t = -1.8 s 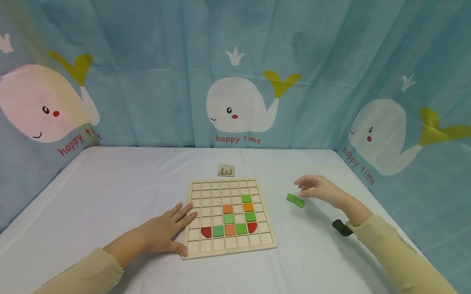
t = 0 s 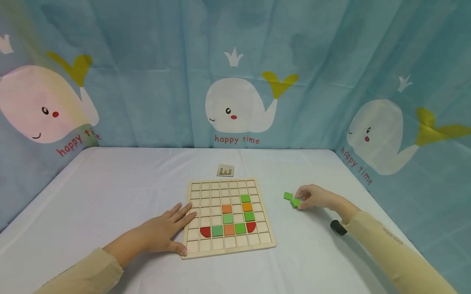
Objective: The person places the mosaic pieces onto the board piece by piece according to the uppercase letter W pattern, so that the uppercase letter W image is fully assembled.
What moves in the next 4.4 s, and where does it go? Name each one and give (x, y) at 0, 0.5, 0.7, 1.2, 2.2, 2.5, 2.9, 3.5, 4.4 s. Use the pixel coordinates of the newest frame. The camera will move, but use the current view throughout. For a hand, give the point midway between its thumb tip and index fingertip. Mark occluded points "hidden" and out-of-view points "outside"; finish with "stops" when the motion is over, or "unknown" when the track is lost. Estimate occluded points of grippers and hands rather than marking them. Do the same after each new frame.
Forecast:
green square tile: (296, 203) (286, 198) (281, 197) (268, 198) (240, 206) (231, 213) (220, 216) (208, 219) (205, 221)
right hand: (293, 206) (285, 203) (279, 201) (267, 202) (237, 209) (228, 216) (217, 221) (203, 223) (203, 223)

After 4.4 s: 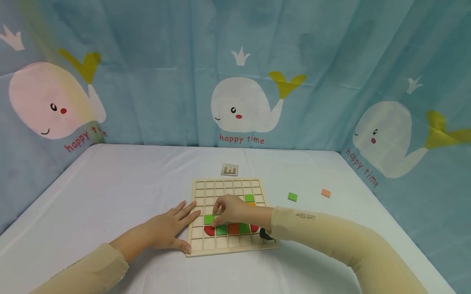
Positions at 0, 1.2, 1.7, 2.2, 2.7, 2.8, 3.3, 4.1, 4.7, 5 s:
right hand: (207, 222) (281, 176) (304, 174) (316, 176) (322, 186) (322, 188) (322, 194) (322, 196) (318, 195) (312, 193)

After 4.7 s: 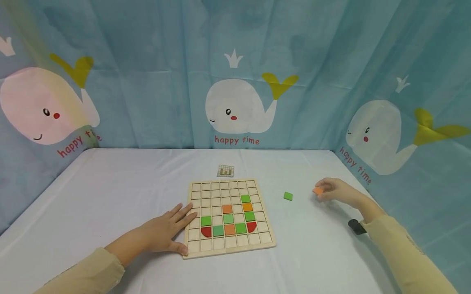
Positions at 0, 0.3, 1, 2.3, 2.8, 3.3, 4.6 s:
orange square tile: (318, 191) (312, 190) (293, 190) (260, 189) (248, 193) (243, 194) (223, 204)
right hand: (313, 194) (307, 192) (289, 191) (256, 192) (243, 197) (237, 197) (218, 208)

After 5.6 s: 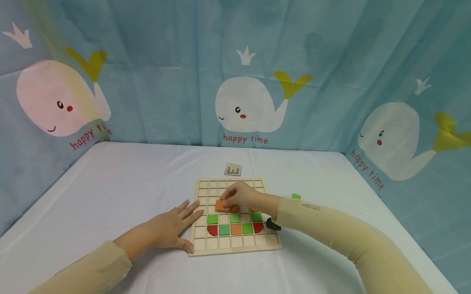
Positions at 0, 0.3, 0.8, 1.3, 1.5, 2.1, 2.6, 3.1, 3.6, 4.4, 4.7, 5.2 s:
right hand: (216, 204) (210, 207) (208, 208) (215, 201) (222, 196) (253, 187) (273, 182) (288, 183) (293, 192) (292, 200) stops

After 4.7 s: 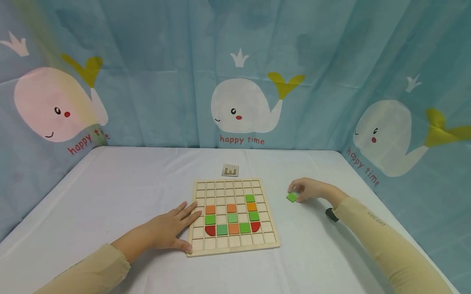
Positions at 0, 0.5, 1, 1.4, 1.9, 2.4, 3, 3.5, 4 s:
green square tile: (292, 197) (290, 195) (285, 196) (273, 199) (256, 198) (237, 195) (221, 196) (212, 199) hidden
right hand: (289, 199) (290, 199) (283, 199) (271, 200) (252, 198) (233, 195) (216, 195) (207, 198) unknown

